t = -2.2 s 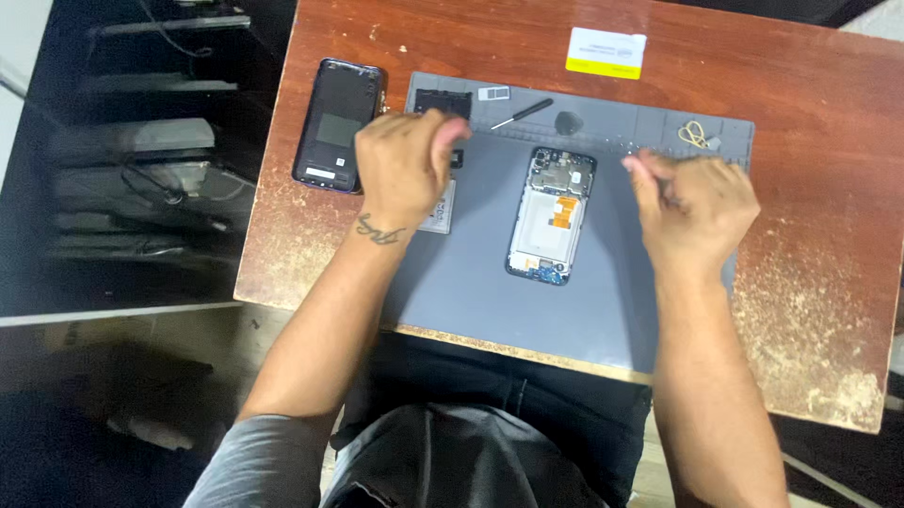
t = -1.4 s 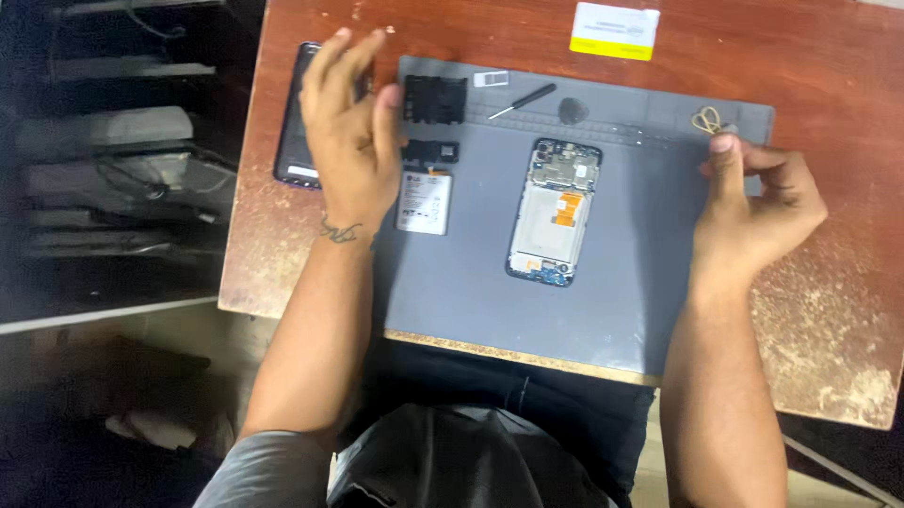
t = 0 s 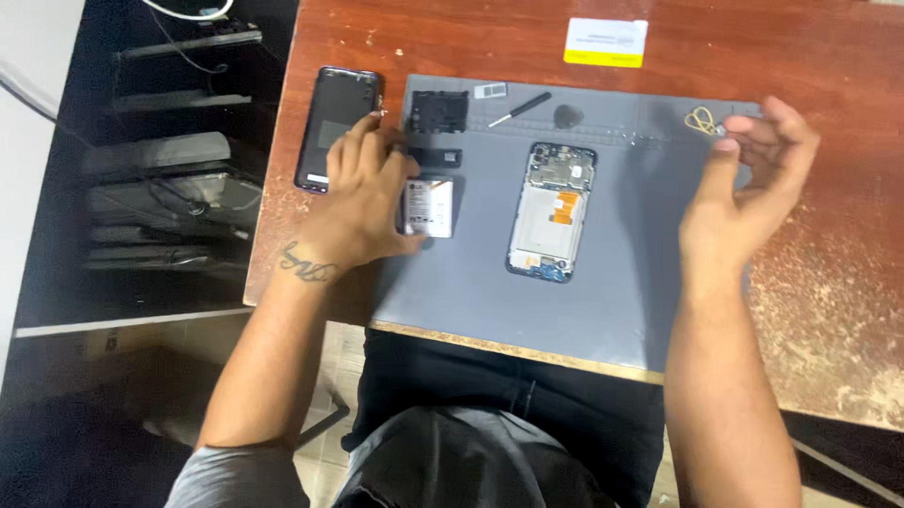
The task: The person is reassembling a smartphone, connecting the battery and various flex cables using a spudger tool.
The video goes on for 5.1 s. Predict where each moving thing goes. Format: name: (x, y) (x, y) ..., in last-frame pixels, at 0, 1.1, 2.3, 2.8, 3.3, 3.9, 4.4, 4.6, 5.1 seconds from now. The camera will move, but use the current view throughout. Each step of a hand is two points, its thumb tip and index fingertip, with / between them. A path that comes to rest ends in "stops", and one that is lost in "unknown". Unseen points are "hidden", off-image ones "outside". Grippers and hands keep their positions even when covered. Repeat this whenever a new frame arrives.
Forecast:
white LG phone battery: (428, 207) (549, 218) stops
small black speaker cover: (435, 158) (435, 158) (435, 158) (435, 158) (435, 158) (430, 159) (445, 166) (509, 192) (545, 218)
left hand: (423, 244)/(412, 172) (534, 221)/(542, 185) (521, 284)/(540, 186) (523, 286)/(538, 205) (537, 259)/(532, 140) (435, 181)/(430, 145) (445, 176)/(440, 165) (507, 204)/(493, 185) (535, 224)/(537, 204)
right hand: (731, 145)/(764, 107) (564, 219)/(562, 189) (559, 220)/(560, 193) (561, 223)/(562, 180) (613, 170)/(630, 138) (637, 151)/(651, 127) (623, 161)/(630, 135) (556, 211)/(565, 180) (537, 238)/(546, 207)

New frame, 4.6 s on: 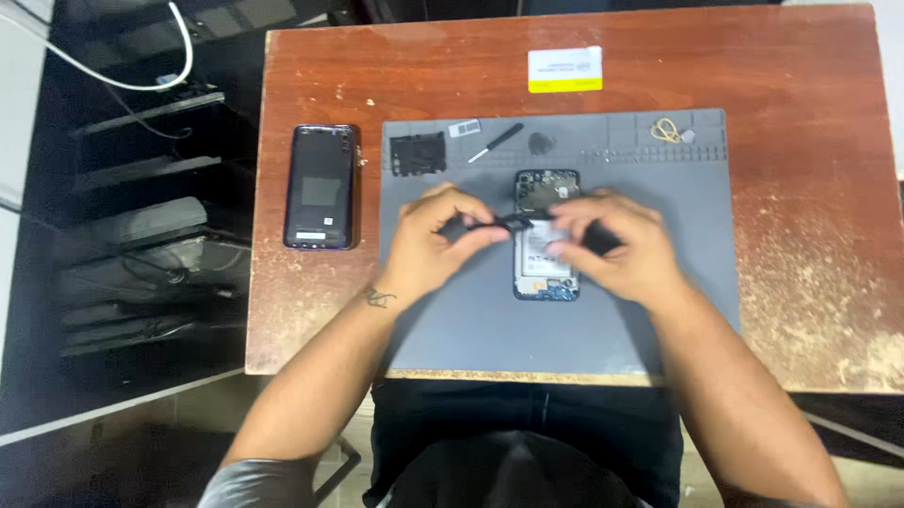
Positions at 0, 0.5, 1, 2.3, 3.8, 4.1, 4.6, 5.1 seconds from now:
small black speaker cover: (506, 224) (546, 246) (544, 270) (547, 287) (546, 288) (550, 288) stops
left hand: (505, 236)/(490, 220) (537, 254)/(536, 234) (532, 284)/(528, 261) (530, 299)/(529, 289) (528, 295)/(523, 291) (528, 293)/(522, 290) (518, 246)/(501, 249) (517, 241)/(498, 251)
right hand: (553, 236)/(557, 206) (541, 266)/(546, 236) (539, 285)/(543, 254) (566, 288)/(569, 285) (567, 293)/(569, 290) (596, 242)/(598, 240) (655, 154)/(656, 151) (648, 166)/(658, 160)

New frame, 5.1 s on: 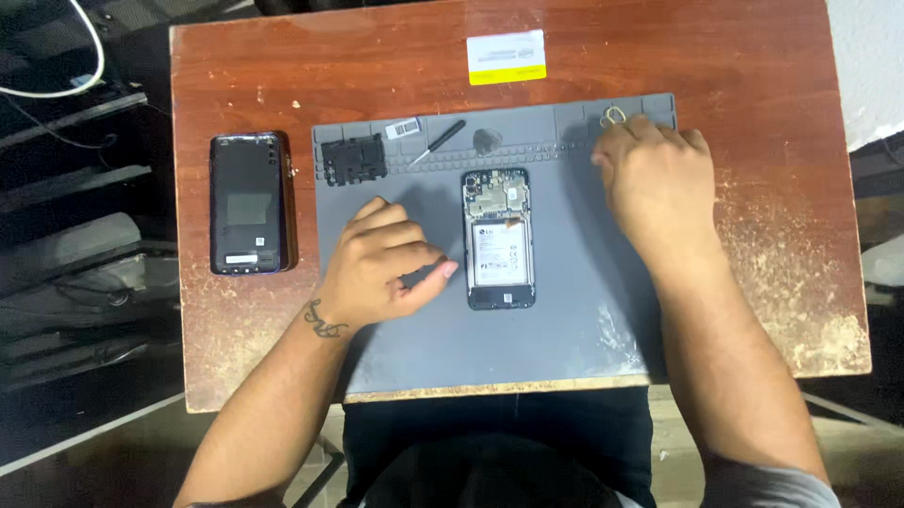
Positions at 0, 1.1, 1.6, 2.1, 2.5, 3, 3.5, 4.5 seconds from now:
small black screwdriver: (438, 143) (438, 143) (438, 143) (438, 143) (438, 143) (438, 143) (427, 140) (543, 270)
left hand: (456, 257)/(439, 267) (497, 311)/(490, 304) (499, 309)/(487, 304) (500, 314)/(489, 304) (499, 315)/(488, 306) (498, 318)/(489, 306) (496, 319)/(492, 299) (543, 282)/(547, 263)
right hand: (598, 153)/(608, 147) (528, 284)/(536, 287) (529, 284)/(538, 284) (529, 285)/(541, 286) (527, 289)/(536, 288) (526, 245)/(534, 241) (448, 130)/(447, 124) (536, 285)/(553, 268)

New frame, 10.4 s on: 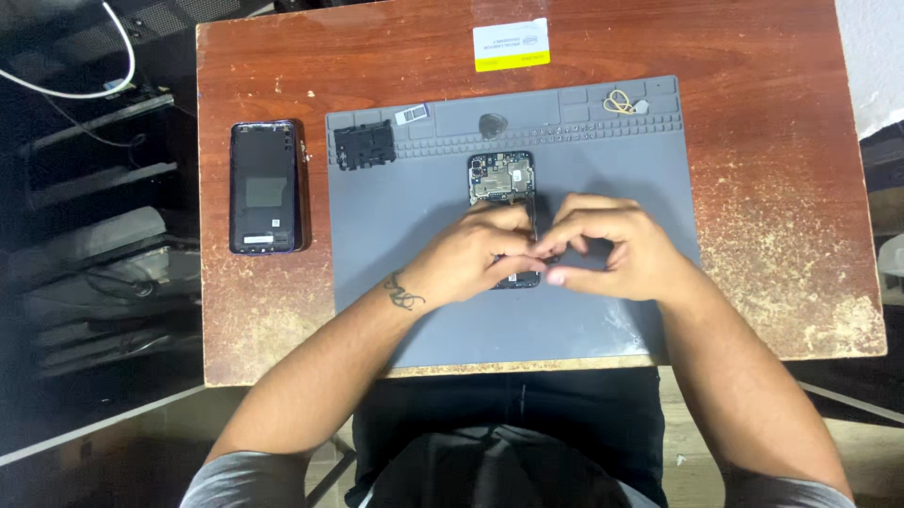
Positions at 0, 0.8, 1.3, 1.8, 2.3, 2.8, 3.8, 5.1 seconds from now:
small black screwdriver: (545, 258) (561, 258) (550, 252) (549, 225) (544, 220) (600, 163) hidden hidden
left hand: (543, 266)/(542, 264) (547, 265)/(544, 263) (545, 257)/(546, 251) (533, 231)/(540, 222) (531, 226)/(538, 214) (520, 210)/(528, 184) (496, 186)/(500, 174) (509, 293)/(503, 280)
right hand: (540, 271)/(542, 257) (533, 261)/(557, 259) (537, 257)/(552, 250) (545, 227)/(547, 220) (542, 220)/(547, 213) (608, 166)/(613, 159) (602, 131)/(619, 126) (547, 284)/(536, 284)

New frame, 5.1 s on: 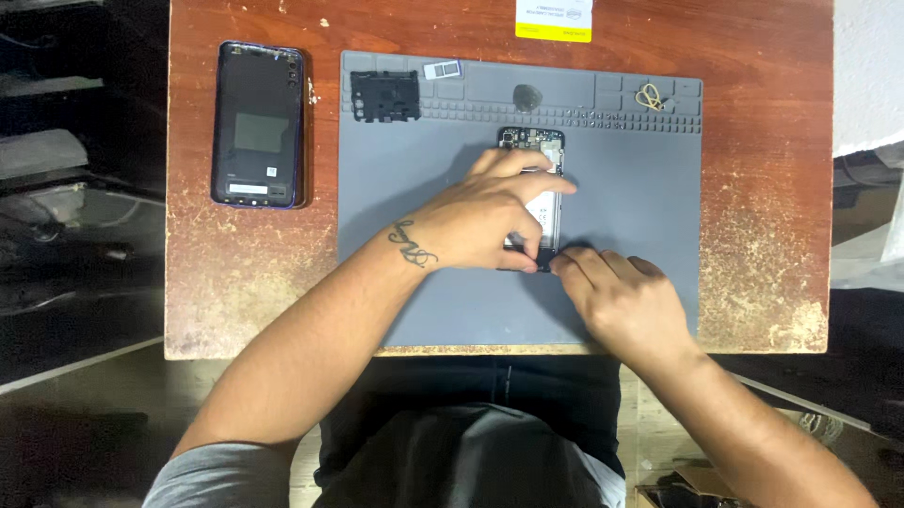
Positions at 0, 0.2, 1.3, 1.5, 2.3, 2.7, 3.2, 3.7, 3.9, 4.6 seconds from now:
right hand: (576, 269)/(564, 268) (570, 267)/(559, 264) (574, 268)/(580, 263) (562, 269)/(565, 264) (589, 276)/(600, 261) (577, 277)/(582, 278) (563, 274)/(568, 276) (564, 271)/(561, 265) stops

